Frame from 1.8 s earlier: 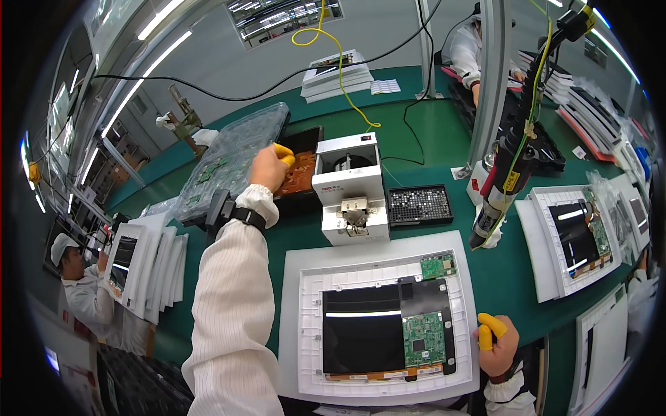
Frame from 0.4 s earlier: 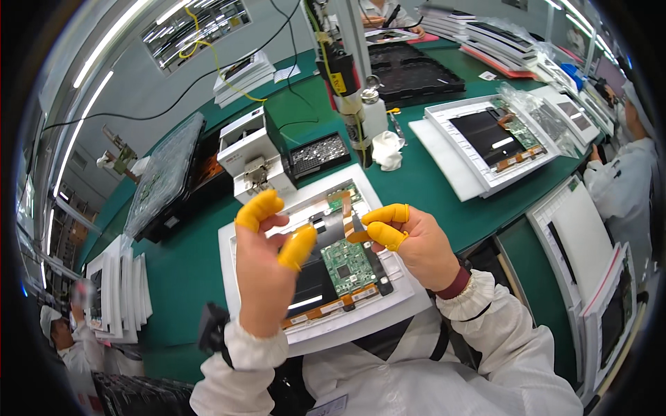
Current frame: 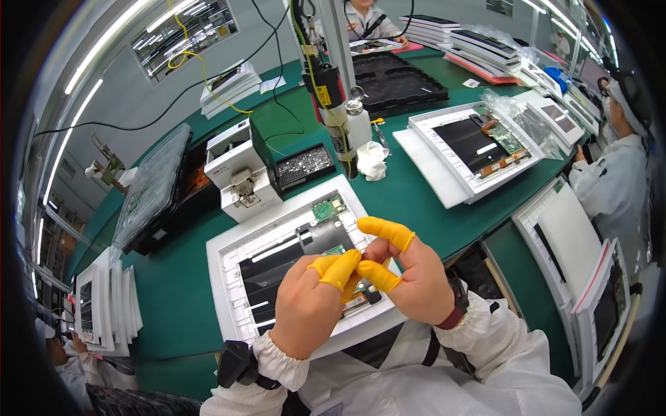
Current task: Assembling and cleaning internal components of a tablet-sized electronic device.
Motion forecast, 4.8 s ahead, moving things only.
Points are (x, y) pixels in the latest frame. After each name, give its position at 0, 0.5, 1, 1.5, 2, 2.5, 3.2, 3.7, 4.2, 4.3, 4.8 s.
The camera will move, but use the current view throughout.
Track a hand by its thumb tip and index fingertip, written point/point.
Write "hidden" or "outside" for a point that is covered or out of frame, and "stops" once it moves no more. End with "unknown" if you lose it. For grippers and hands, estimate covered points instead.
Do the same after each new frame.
orange flex ribbon cable: (362, 260) (365, 266) (357, 274) (366, 304) (357, 307) (356, 316) (339, 302) (342, 268) (354, 289) (356, 287) (357, 280)
white cleaning cloth: (373, 160) (373, 160) (373, 160) (365, 162) (390, 144) (401, 144) (396, 135) (392, 129) (350, 262) (349, 261) (353, 251)
left hand: (352, 278)/(351, 255) (348, 266)/(338, 250) (325, 274)/(327, 272) (324, 302)/(329, 296) (312, 303)/(317, 297) (314, 309)/(321, 303) (300, 301)/(308, 294) (307, 276)/(312, 266) (336, 280)/(344, 267) (335, 282)/(343, 269) (333, 283)/(341, 272)
right hand: (361, 270)/(361, 227) (365, 253)/(361, 233) (380, 202)/(380, 194) (367, 177)/(370, 159) (394, 123)/(387, 124) (418, 107)/(402, 105) (358, 111)/(355, 110) (402, 120)/(391, 110) (382, 281)/(359, 273) (383, 280)/(364, 268) (380, 271)/(354, 262)

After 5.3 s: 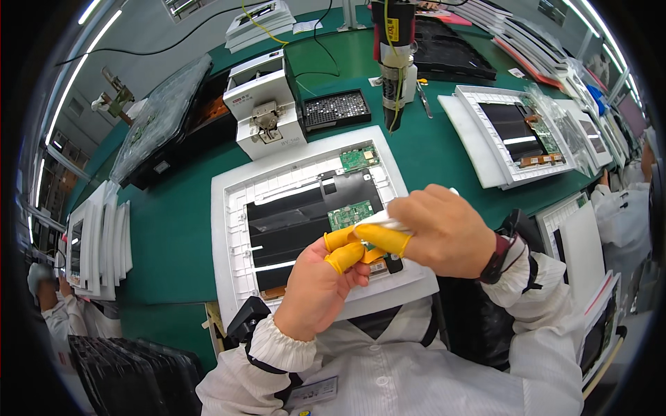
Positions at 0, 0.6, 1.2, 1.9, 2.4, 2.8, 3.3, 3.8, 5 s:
orange flex ribbon cable: (374, 255) (356, 198) (377, 250) (363, 273) (364, 278) (368, 281) (357, 288) (334, 290) (320, 186)
white cleaning cloth: (381, 218) (450, 207) (391, 223) (402, 230) (389, 210) (381, 208) (375, 217) (426, 96) (426, 128)
left hand: (353, 245)/(361, 232) (326, 235)/(323, 215) (316, 243)/(329, 218) (372, 243)/(373, 221) (351, 241)/(359, 221) (351, 248)/(359, 223) (349, 247)/(356, 227) (315, 237)/(327, 216) (247, 205)/(224, 175)
right hand: (402, 244)/(367, 229) (461, 191)/(442, 162) (403, 220)/(385, 201) (410, 223)/(391, 204) (400, 236)/(381, 215) (397, 237)/(381, 221) (396, 244)/(374, 229) (435, 101)/(431, 82) (352, 159)/(346, 151)

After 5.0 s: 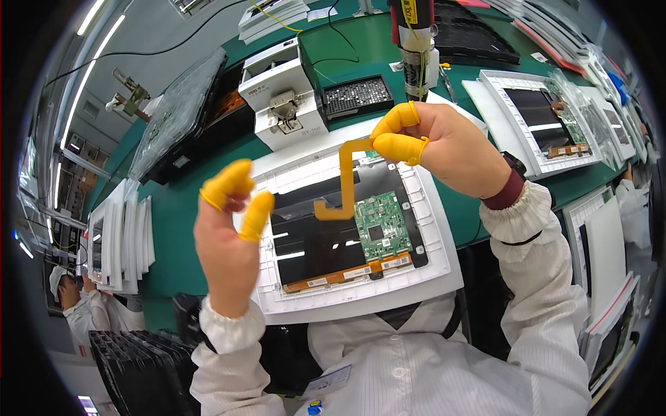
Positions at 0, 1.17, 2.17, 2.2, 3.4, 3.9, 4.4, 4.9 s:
orange flex ribbon cable: (347, 177) (333, 159) (369, 191) stops
left hand: (271, 197)/(246, 167) (323, 178)/(329, 175) (343, 212)/(337, 208) stops
right hand: (380, 148)/(374, 140) (351, 148)/(355, 126) (386, 156)/(373, 143) (386, 156)/(373, 144) (385, 164)/(373, 150) stops

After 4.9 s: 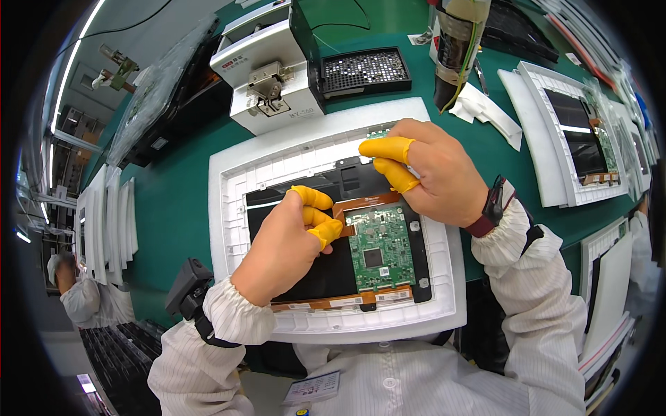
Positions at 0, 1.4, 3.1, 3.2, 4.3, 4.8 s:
orange flex ribbon cable: (370, 201) (368, 200) (364, 202) (357, 204) (365, 201) (368, 200)
right hand: (388, 171)/(375, 150) (390, 172)/(375, 154) (398, 223)/(387, 219) (403, 214)/(389, 206) (408, 225)/(398, 217) (405, 223)/(397, 216)

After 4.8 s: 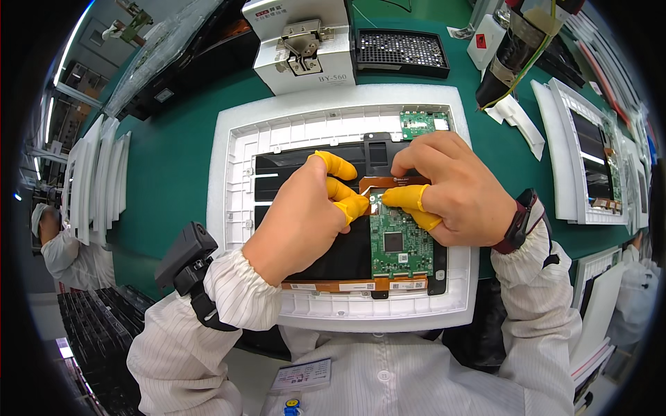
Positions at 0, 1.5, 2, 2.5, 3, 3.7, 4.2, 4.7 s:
left hand: (351, 207)/(341, 182) (362, 205)/(345, 180) (351, 166)/(344, 143) (376, 144)/(383, 131) (367, 174)/(394, 155) (366, 179)/(385, 159) (363, 185)/(376, 171) (363, 188)/(368, 178)
right hand: (423, 211)/(417, 202) (410, 218)/(408, 211) (461, 142)/(449, 120) (439, 185)/(437, 176) (443, 192)/(439, 183) (442, 191)/(435, 184) (445, 200)/(435, 184) (445, 196)/(437, 188)

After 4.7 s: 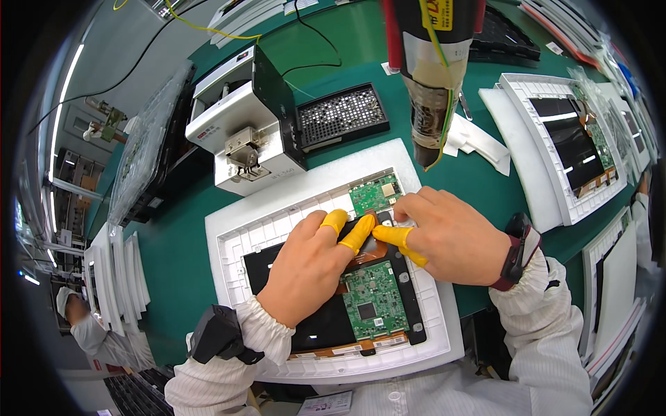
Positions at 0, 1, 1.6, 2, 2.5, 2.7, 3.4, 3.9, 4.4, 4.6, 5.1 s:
orange flex ribbon cable: (364, 258) (369, 255) (371, 257) (370, 255) (371, 255) (370, 255) (371, 255) (376, 252) (376, 250) (376, 250) (364, 249)
left hand: (340, 261)/(343, 251) (336, 268)/(355, 231) (337, 267)/(355, 236) (338, 266)/(352, 237) (343, 260)/(348, 246) (345, 262)/(348, 248) (342, 268)/(350, 247) (347, 260)/(350, 249) (346, 256)/(354, 245) (342, 253)/(355, 240) (337, 239)/(349, 227)
right hand: (415, 249)/(407, 243) (426, 252)/(409, 244) (421, 259)/(415, 254) (413, 254)/(412, 250) (424, 254)/(414, 248) (416, 255)/(412, 250) (419, 255)/(413, 249) (408, 219)/(400, 211) (408, 218)/(399, 213) (407, 218)/(398, 213) (446, 241)/(438, 225)

